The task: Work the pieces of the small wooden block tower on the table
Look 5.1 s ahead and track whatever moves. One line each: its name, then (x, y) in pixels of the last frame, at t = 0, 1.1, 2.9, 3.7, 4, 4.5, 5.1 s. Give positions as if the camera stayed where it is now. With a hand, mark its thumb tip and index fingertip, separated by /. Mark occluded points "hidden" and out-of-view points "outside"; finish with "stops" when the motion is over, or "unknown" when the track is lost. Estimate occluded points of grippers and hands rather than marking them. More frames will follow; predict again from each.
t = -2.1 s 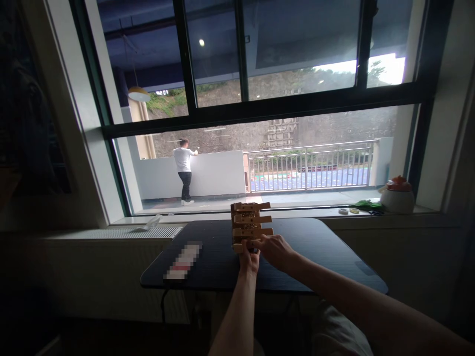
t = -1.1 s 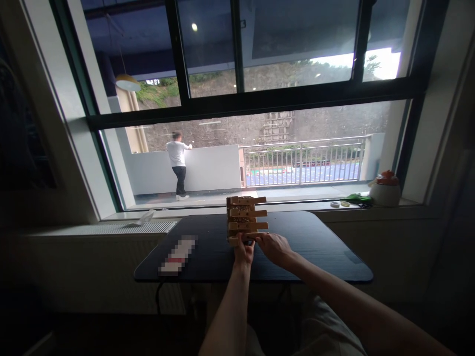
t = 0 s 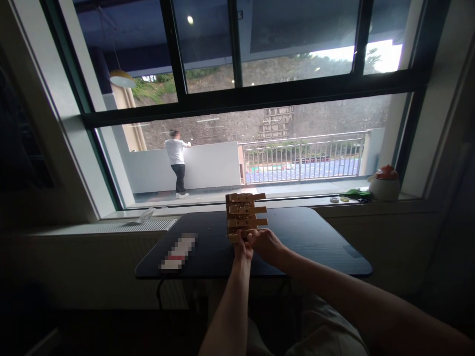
right hand: (255, 240)/(251, 239) (254, 235)/(252, 234) (255, 241)/(252, 242) (252, 232)/(251, 234) (255, 226)/(255, 229) (254, 235)/(255, 234) (256, 235)/(257, 237)

